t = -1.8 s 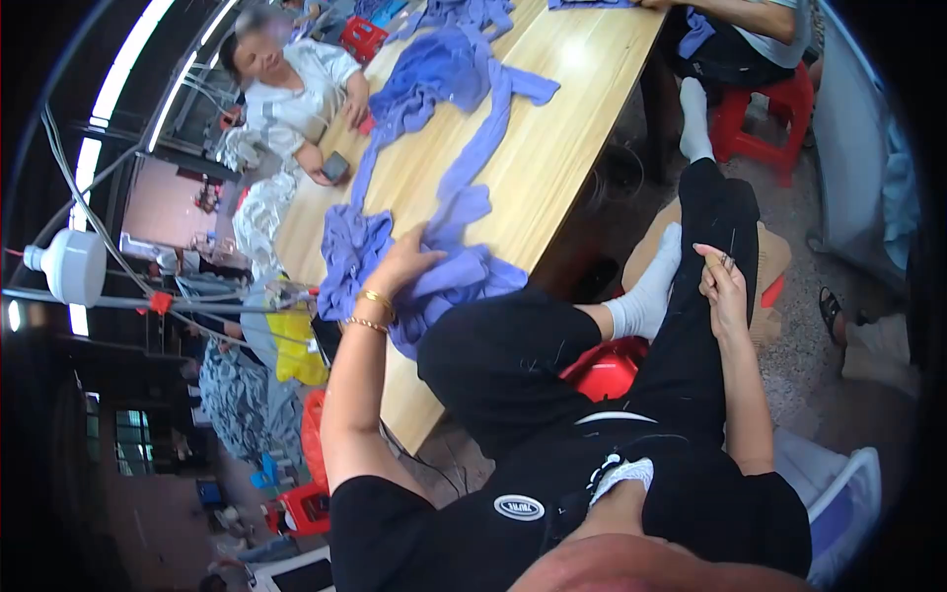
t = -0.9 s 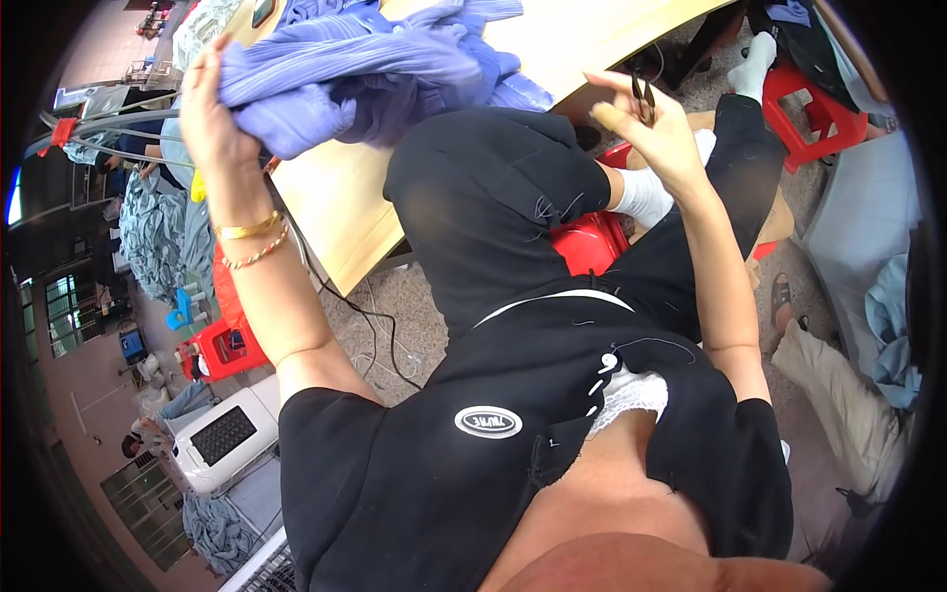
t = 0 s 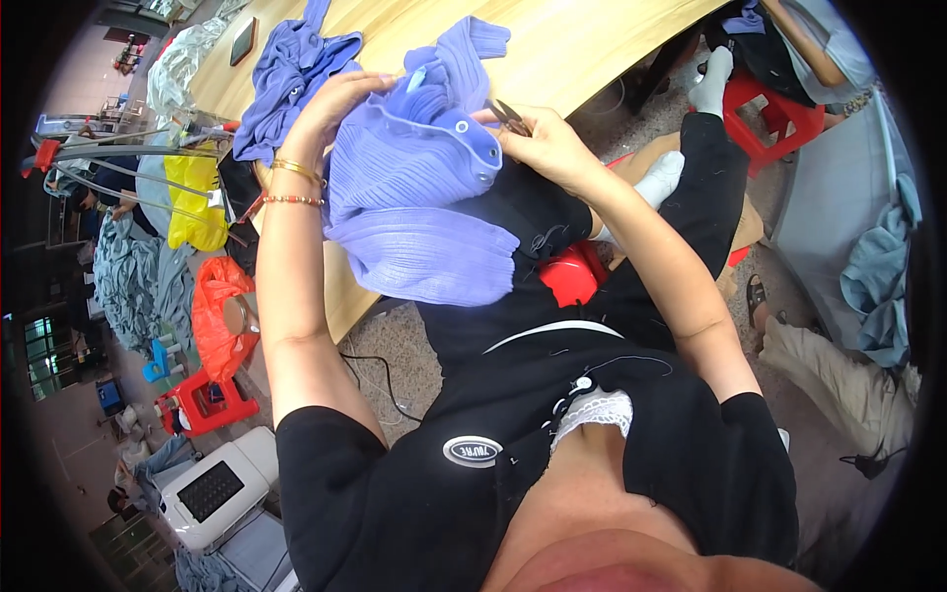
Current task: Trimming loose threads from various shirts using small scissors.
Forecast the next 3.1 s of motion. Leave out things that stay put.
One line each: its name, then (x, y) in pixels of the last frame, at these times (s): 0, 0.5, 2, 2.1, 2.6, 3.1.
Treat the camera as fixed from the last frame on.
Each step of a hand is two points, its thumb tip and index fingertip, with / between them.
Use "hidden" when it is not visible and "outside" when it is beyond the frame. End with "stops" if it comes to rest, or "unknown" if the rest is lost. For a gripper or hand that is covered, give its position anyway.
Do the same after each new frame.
purple ribbed shirt with metal clasps: (414, 166) (382, 39) (497, 192) (499, 191) (478, 211) (446, 208)
small thread scissors: (509, 118) outside (629, 167) (634, 167) (634, 165) (643, 168)
right hand: (479, 136)/(467, 124) (458, 16)/outside (603, 165)/(594, 147) (604, 171)/(597, 150) (604, 160)/(597, 148) (609, 159)/(602, 148)

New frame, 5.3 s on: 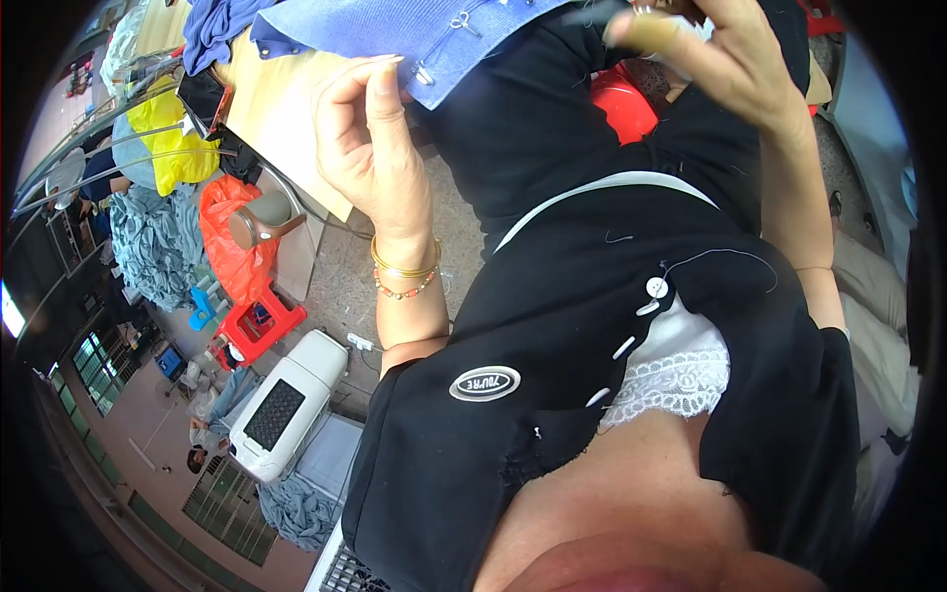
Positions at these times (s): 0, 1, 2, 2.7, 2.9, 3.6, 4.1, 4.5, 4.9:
purple ribbed shirt with metal clasps: (414, 30) (404, 33) (409, 26) (403, 30) (391, 36) (383, 44) (383, 39) (386, 38) (401, 38)
small thread scissors: (614, 15) (518, 101) hidden (538, 59) (499, 50) (463, 63) (454, 60) (454, 65) (508, 51)
left hand: (379, 70)/(391, 64) (434, 85)/(397, 54) (444, 52)/(430, 47) (386, 79)/(387, 62) (393, 76)/(393, 61) (410, 77)/(398, 69) (386, 74)/(388, 63) (390, 79)/(390, 70) (355, 101)/(367, 104)
right hand: (605, 54)/outside (481, 70)/(488, 60) outside (503, 58)/(476, 14) (501, 89)/(463, 17) (478, 76)/(456, 28) (443, 71)/(429, 23) (489, 77)/(480, 43) (522, 70)/(505, 23)

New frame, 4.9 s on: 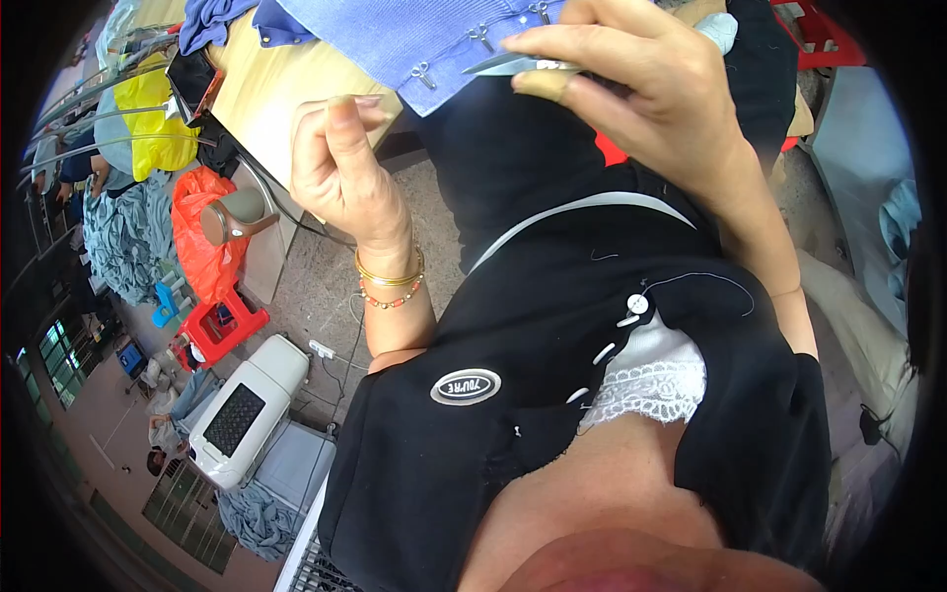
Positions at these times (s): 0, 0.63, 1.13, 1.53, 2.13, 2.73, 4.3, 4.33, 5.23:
purple ribbed shirt with metal clasps: (422, 36) (427, 13) (408, 14) (409, 16) (373, 27) (415, 26) (424, 19) (425, 20) (472, 10)
small thread scissors: (525, 64) (570, 47) (514, 37) (508, 39) (453, 53) (603, 8) (517, 48) (518, 49) (680, 22)
left hand: (358, 97)/(370, 102) (425, 61)/(423, 49) (419, 63)/(401, 62) (415, 65)/(401, 62) (365, 77)/(362, 67) (379, 81)/(355, 70) (423, 74)/(414, 67) (425, 75)/(416, 68) (496, 78)/(474, 42)
right hand: (536, 83)/(527, 35) (561, 68)/(559, 10) (520, 45)/outside (528, 59)/(517, 9) (487, 67)/(465, 17) (540, 9)/outside (525, 60)/(515, 16) (519, 51)/(518, 16) (609, 14)/outside

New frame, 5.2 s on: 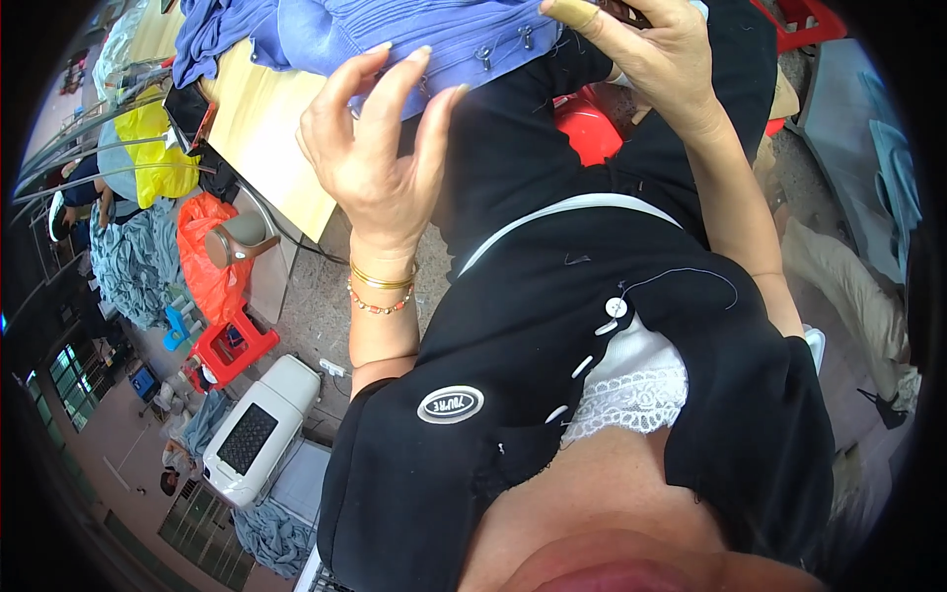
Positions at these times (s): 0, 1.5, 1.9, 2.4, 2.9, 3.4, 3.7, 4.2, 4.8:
purple ribbed shirt with metal clasps: (422, 33) (426, 17) (419, 44) (410, 51) (404, 43) (399, 47) (400, 51) (382, 60) (400, 40)
small thread scissors: (618, 10) (512, 44) (599, 12) (535, 18) (484, 50) (468, 57) (459, 68) (445, 78) (458, 95)
left hand: (453, 94)/(424, 63) (436, 43)/(422, 41) (296, 62)/(296, 52) (426, 101)/(380, 75) (420, 88)/(401, 69) (414, 80)/(400, 69) (406, 86)/(392, 82) (401, 98)/(384, 97) (426, 109)/(414, 105)
right hand: (547, 16)/outside (521, 56)/(509, 19) (543, 17)/outside (516, 41)/(500, 0) (492, 69)/(451, 15) (478, 73)/(434, 20) (478, 80)/(436, 31) (472, 87)/(433, 42) (486, 104)/(456, 74)

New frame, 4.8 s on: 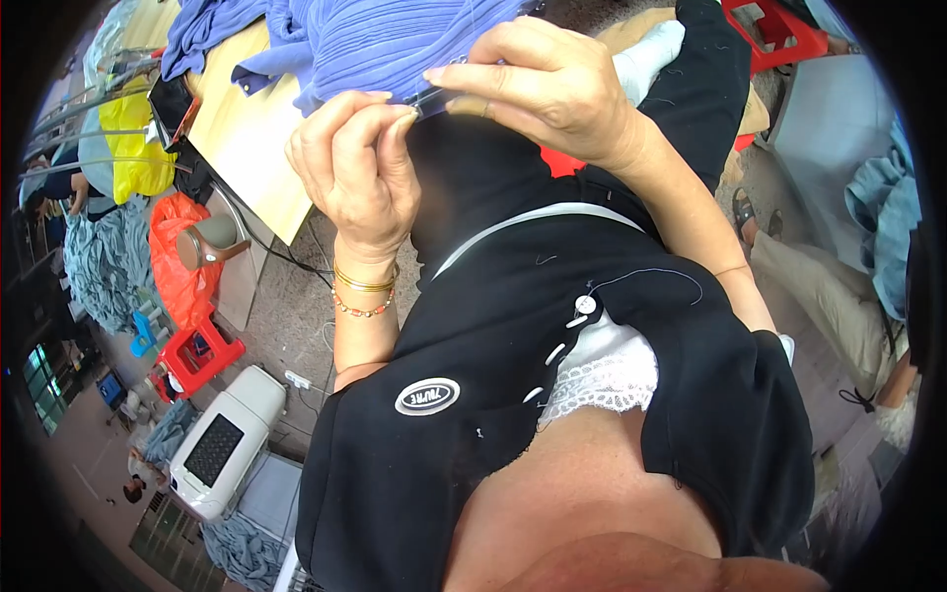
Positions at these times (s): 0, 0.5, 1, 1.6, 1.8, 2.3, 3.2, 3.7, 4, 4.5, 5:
purple ribbed shirt with metal clasps: (392, 41) (406, 54) (429, 9) (402, 52) (407, 54) (405, 51) (402, 32) (396, 28) (409, 19) stops
small thread scissors: (441, 99) (517, 82) (600, 51) (581, 47) (564, 40) (539, 23) (468, 59) (443, 56) (550, 3) (578, 30) (548, 50)
left hand: (410, 111)/(399, 105) (515, 240)/(472, 214) (486, 62)/(474, 47) (311, 80)/(316, 56) (297, 78)/(302, 69) (314, 71)/(305, 63) (383, 60)/(390, 53) (372, 56)/(385, 45) (348, 66)/(362, 47) (357, 52)/(330, 18) (417, 72)/(399, 34)
right hand: (466, 110)/(441, 78) (508, 101)/(494, 53) (561, 63)/(564, 21) (543, 63)/(544, 22) (531, 57)/(526, 17) (510, 46)/(505, 5) (474, 72)/(459, 25) (436, 50)/(418, 15) (502, 21)/outside (542, 45)/(542, 5) (508, 68)/(518, 29)

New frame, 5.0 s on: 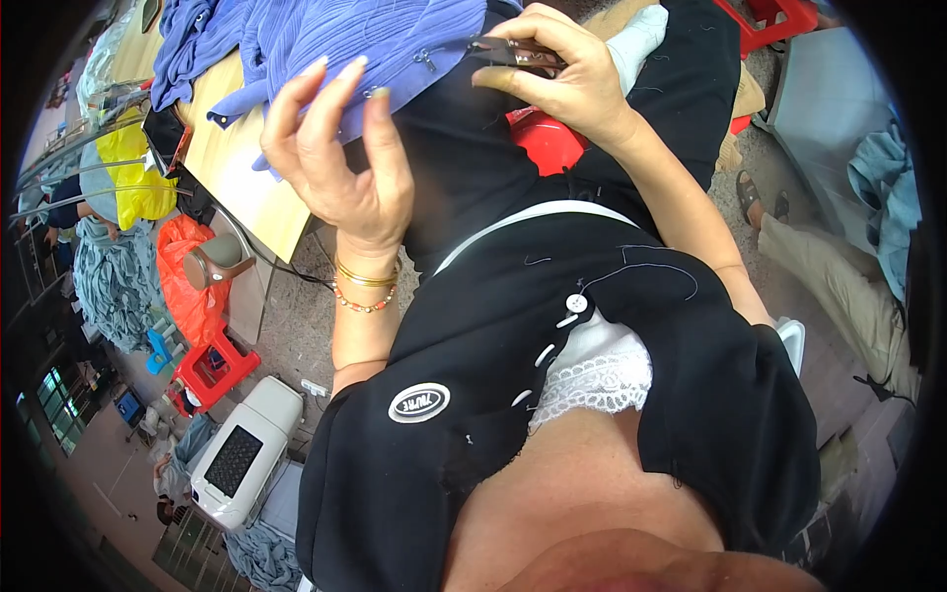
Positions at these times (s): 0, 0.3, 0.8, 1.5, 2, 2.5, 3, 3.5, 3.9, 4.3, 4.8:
small thread scissors: (515, 53) (514, 74) (497, 100) (562, 46) (565, 44) (576, 59) (505, 55) (458, 62) (449, 57) stops
left hand: (383, 93)/(357, 61) (396, 101)/(381, 75) (426, 98)/(418, 74) (459, 85)/(468, 55) (443, 80)/(438, 80) (433, 92)/(426, 92) (382, 35)/(375, 35) (372, 20)/(375, 20) (378, 25)/(373, 24) stops
right hand: (477, 76)/(482, 35) (492, 73)/(484, 40) (486, 84)/(480, 71) (510, 53)/(517, 18) (521, 56)/(524, 18) (529, 57)/(535, 15) (476, 78)/(465, 32) (454, 77)/(437, 29) (446, 76)/(430, 27) stops

